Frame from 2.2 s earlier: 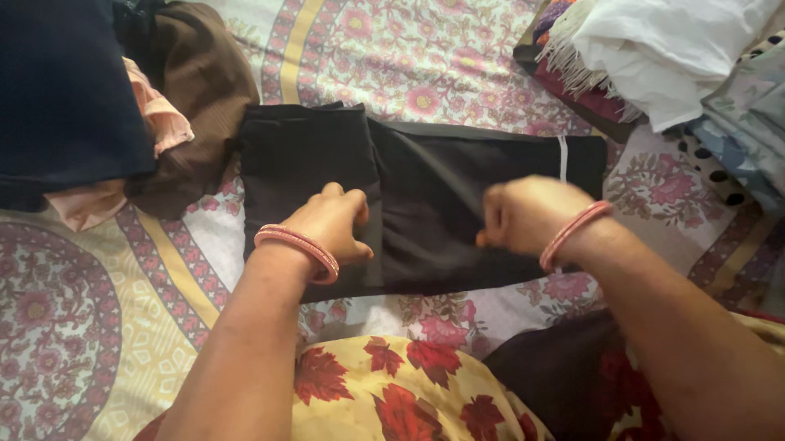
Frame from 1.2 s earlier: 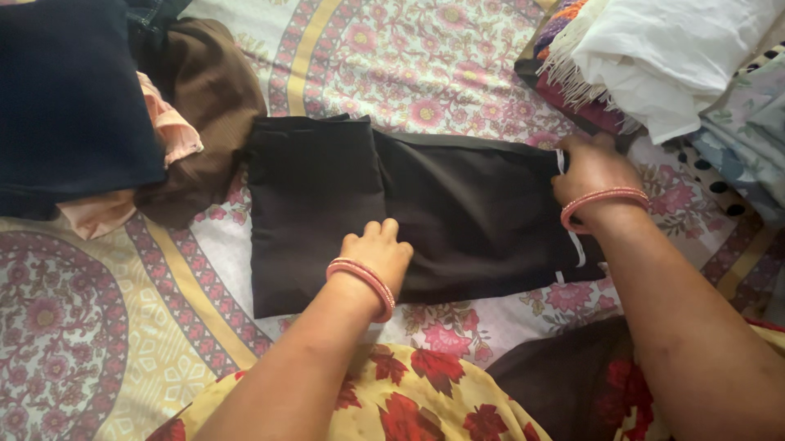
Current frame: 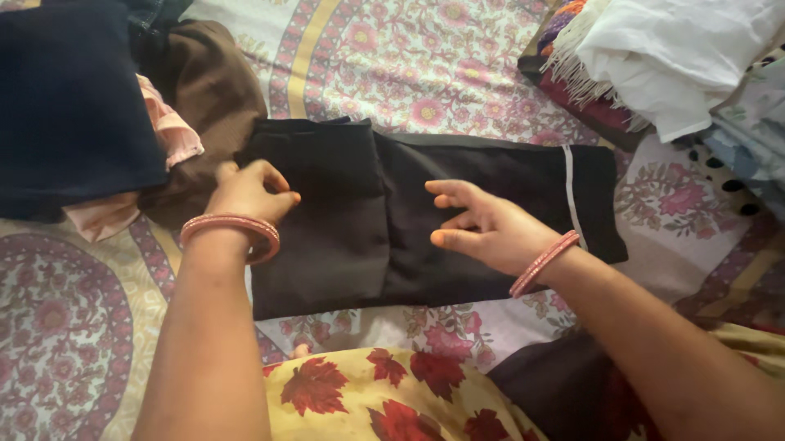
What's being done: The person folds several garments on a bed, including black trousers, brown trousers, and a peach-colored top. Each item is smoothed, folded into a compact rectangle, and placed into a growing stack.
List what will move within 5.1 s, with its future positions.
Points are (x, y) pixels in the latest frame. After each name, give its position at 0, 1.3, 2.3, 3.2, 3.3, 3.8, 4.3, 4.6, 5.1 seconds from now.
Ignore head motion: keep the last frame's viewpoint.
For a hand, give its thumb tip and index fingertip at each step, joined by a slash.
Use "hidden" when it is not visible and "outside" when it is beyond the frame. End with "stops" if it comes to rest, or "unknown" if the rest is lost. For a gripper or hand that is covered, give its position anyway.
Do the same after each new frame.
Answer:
black trousers with white stripe: (429, 220) (423, 221) (489, 208) (465, 202) (458, 201) (406, 215) (437, 215) stops
left hand: (292, 200)/(280, 190) (288, 225)/(288, 202) (403, 214)/(386, 180) (322, 209)/(312, 131) (286, 187)/(280, 120) (217, 214)/(203, 138) (337, 226)/(342, 159) (246, 200)/(247, 159) (246, 202)/(250, 158)
right hand: (435, 238)/(428, 187) (529, 203)/(541, 150) (413, 251)/(439, 190) (353, 293)/(336, 214) (335, 294)/(322, 216) (272, 183)/(274, 161) (370, 156)/(322, 176) (341, 147)/(330, 159) (343, 178)/(334, 139)

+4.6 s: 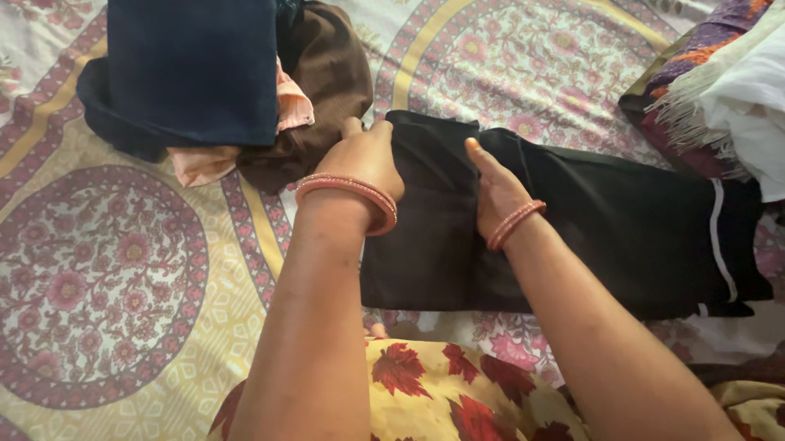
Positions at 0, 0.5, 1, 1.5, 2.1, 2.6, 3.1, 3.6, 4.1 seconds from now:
black trousers with white stripe: (554, 225) (551, 225) (551, 228) (551, 224) (553, 223) (573, 226) (587, 224) (585, 227) (602, 227)
left hand: (377, 173)/(381, 137) (377, 176)/(382, 136) (396, 203)/(398, 151) (396, 218)/(394, 150) (417, 221)/(378, 149) (459, 215)/(476, 121) (488, 174)/(498, 91) (483, 219)/(502, 169) (501, 267)/(503, 187)
right hand: (469, 144)/(443, 154) (454, 174)/(449, 136) (413, 196)/(435, 148) (405, 192)/(422, 138) (403, 219)/(420, 163) (489, 176)/(466, 151) (559, 176)/(514, 175) (560, 198)/(562, 176) (550, 202)/(574, 140)

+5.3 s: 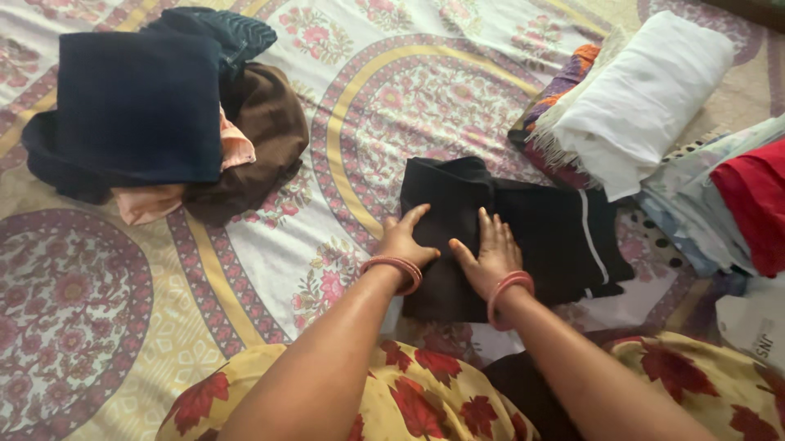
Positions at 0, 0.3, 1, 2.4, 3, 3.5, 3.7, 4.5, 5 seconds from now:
black trousers with white stripe: (505, 239) (473, 242) (479, 239) (500, 231) (478, 203) (470, 207) stops
left hand: (437, 256)/(427, 206) (406, 248)/(405, 189) (460, 242)/(464, 171) (466, 241)/(452, 218) (385, 167)/(382, 167) (409, 197)/(386, 180) (411, 201)/(396, 197) (408, 210)/(404, 183) (453, 264)/(438, 210)
right hand: (453, 242)/(487, 207) (499, 251)/(509, 231) (530, 210)/(494, 220) (517, 228)/(507, 240) (501, 271)/(481, 210) (522, 213)/(540, 185) (521, 218)/(531, 195) (508, 246)/(523, 226) (507, 241)/(530, 227)

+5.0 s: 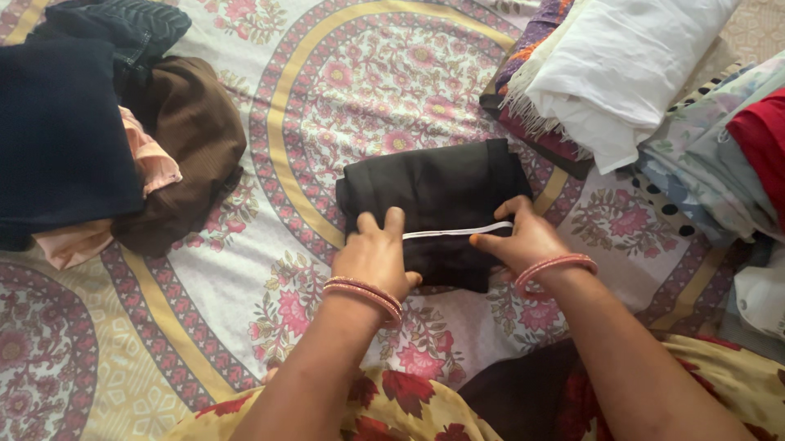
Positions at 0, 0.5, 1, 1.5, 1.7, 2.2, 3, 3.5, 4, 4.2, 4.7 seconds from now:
black trousers with white stripe: (432, 211) (434, 215) (421, 165) (424, 161) (425, 160) (424, 165) (423, 227) (426, 226) (430, 211) (429, 210) (434, 215)
left hand: (415, 280)/(391, 221) (394, 260)/(366, 229) (365, 186)/(331, 160) (379, 218)/(334, 201) (378, 220)/(348, 193) (392, 212)/(337, 172) (363, 382)/(393, 340) (388, 313)/(379, 273) (371, 241)/(347, 219) (370, 262)/(349, 218) (365, 247)/(341, 204)
right hand: (478, 241)/(505, 218) (479, 238)/(491, 227) (506, 185)/(527, 155) (492, 203)/(498, 180) (492, 211)/(502, 190) (480, 209)/(523, 148) (523, 340)/(502, 324) (502, 307)/(486, 251) (498, 240)/(510, 219) (495, 249)/(511, 220) (501, 241)/(515, 200)

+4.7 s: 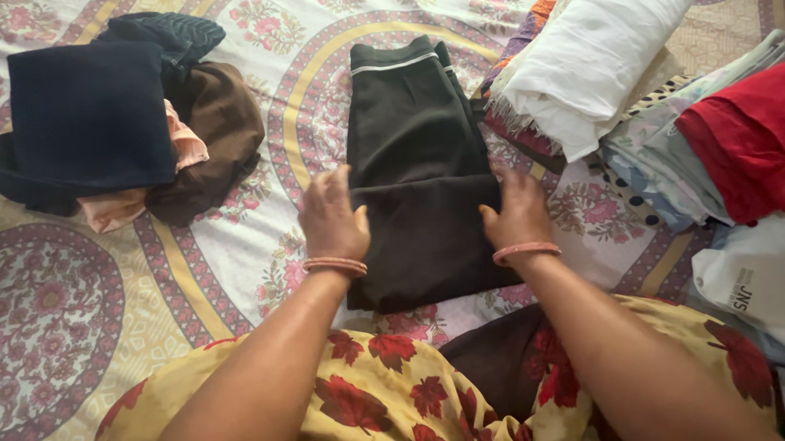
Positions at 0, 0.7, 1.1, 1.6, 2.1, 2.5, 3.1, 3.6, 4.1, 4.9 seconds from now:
black trousers with white stripe: (423, 186) (421, 185) (421, 186) (413, 174) (408, 247) (413, 211) (406, 202) (406, 201) (411, 196) (616, 21)
left hand: (363, 211)/(344, 169) (398, 234)/(394, 194) (403, 328)/(411, 254) (362, 272)/(365, 249) (323, 307)/(346, 295) (345, 198)/(331, 202) (343, 191)/(310, 183) (359, 200)/(345, 224) (355, 193)/(366, 202) (525, 39)/(486, 18)
right hand: (483, 214)/(495, 178) (427, 240)/(439, 184) (474, 296)/(431, 244) (483, 260)/(478, 242) (512, 298)/(472, 275) (473, 192)/(472, 195) (455, 190)/(483, 152) (451, 199)/(450, 211) (468, 193)/(457, 192) (624, 88)/(647, 86)

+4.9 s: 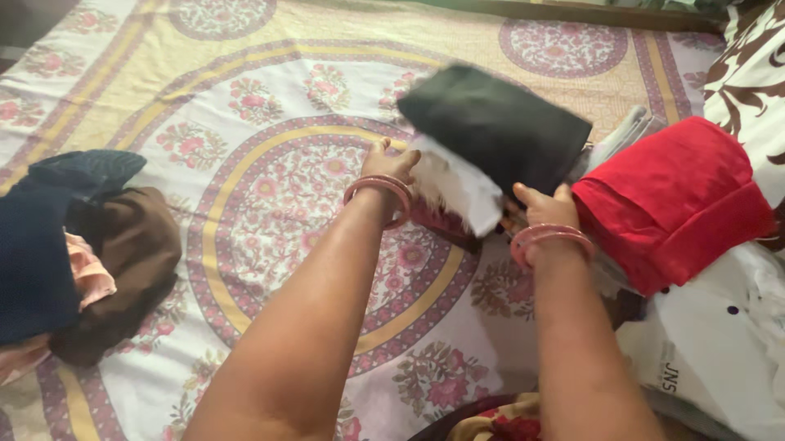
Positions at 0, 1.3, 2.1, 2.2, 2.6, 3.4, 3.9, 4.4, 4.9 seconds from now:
black trousers with white stripe: (500, 129) (484, 138) (466, 156) stops
brown trousers: (133, 263) (133, 263) (133, 263) (133, 263) (137, 271) (295, 334) (279, 320) (299, 317) (285, 276)
left hand: (420, 154)/(389, 135) (400, 187)/(388, 174) (265, 332)/(246, 302) (222, 338)/(196, 315) (166, 312)/(148, 304) (354, 423)/(362, 413) (221, 284)/(224, 276) (259, 335)/(264, 324) (161, 302)/(145, 282)
right hand: (515, 189)/(540, 181) (513, 210)/(552, 193) (296, 394)/(272, 331) (289, 420)/(278, 343) (306, 436)/(277, 357) (367, 345)/(362, 295) (334, 425)/(312, 409) (342, 367)/(325, 333) (430, 249)/(419, 242)

